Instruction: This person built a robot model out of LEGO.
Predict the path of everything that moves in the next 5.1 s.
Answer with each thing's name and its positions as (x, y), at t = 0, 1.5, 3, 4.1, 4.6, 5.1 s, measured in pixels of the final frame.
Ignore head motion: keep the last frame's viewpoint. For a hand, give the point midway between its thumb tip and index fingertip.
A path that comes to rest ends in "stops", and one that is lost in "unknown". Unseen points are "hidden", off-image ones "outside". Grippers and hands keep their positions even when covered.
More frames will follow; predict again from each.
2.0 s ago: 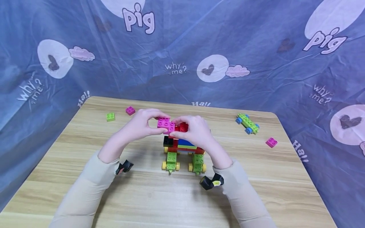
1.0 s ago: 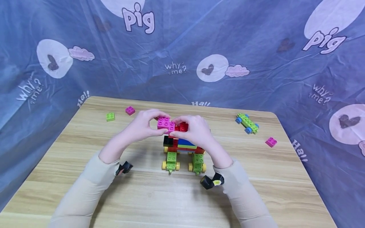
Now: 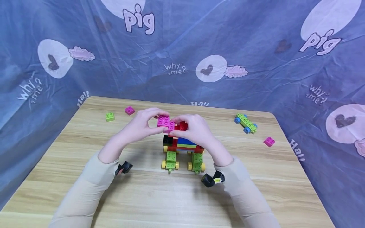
pink square brick: (130, 111) (130, 111) (130, 111) (130, 101) (136, 92) (153, 93)
left hand: (170, 122) (133, 102) (132, 110) (131, 99) (139, 91) (154, 91)
right hand: (173, 127) (174, 127) (174, 129) (174, 128) (176, 123) (185, 117)

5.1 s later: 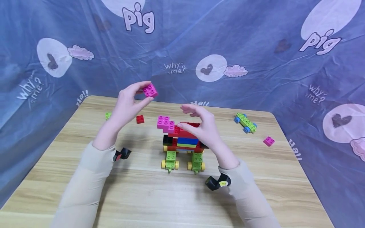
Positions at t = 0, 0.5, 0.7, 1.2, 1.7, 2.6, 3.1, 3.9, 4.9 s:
pink square brick: (150, 91) (177, 103) (186, 108) (199, 117) (204, 122) (211, 125) (212, 128) stops
left hand: (153, 89) (181, 102) (191, 107) (205, 117) (209, 120) (211, 126) (209, 128) stops
right hand: (183, 115) (199, 111) (204, 111) (210, 118) (212, 123) (217, 126) (217, 129) (214, 130) (213, 131)

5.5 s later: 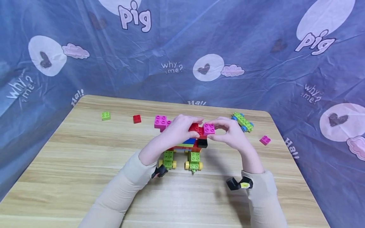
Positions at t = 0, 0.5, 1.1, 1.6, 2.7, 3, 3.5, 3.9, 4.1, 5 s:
pink square brick: (265, 141) (265, 141) (265, 141) (265, 141) (265, 141) (265, 141) (266, 140) (265, 140) (265, 139) (262, 123)
left hand: (207, 127) (208, 127) (215, 124) (214, 128) unknown
right hand: (211, 131) (212, 129) (231, 123) (257, 121) (277, 133) (275, 137) (272, 139) (271, 139) (270, 140) (268, 123)

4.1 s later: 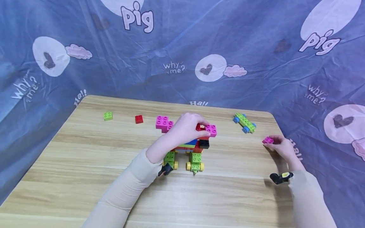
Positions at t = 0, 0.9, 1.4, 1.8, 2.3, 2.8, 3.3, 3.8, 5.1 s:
pink square brick: (268, 141) (265, 125) (243, 111) (232, 113) (222, 123) (219, 126) stops
right hand: (273, 141) (270, 124) (247, 111) (236, 114) (226, 124) (222, 128) stops

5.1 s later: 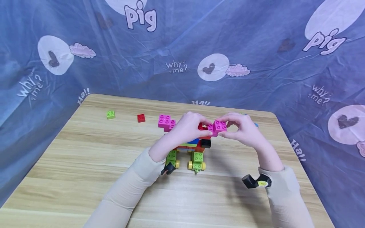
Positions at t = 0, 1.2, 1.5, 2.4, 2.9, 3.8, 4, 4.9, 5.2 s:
left hand: (217, 129) (217, 129) (217, 129) (217, 129) (218, 128) (167, 99) (156, 94) (143, 105) (144, 110)

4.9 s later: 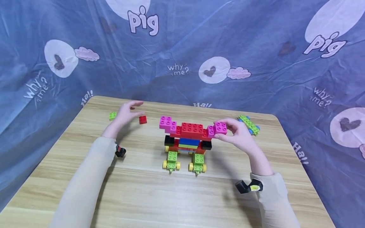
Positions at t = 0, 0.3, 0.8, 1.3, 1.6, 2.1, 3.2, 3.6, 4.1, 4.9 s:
red square brick: (143, 120) (143, 120) (143, 119) (143, 119) (143, 119) (142, 116) (163, 93) (182, 100) (193, 111) (196, 116)
left hand: (145, 107) (146, 112) (147, 117) (147, 119) (146, 119) (145, 115) (168, 91) (186, 98) (196, 107) (197, 116)
right hand: (220, 130) (220, 130) (220, 130) (220, 130) (220, 130) (220, 130) (216, 115) (207, 109) (200, 110) (202, 116)

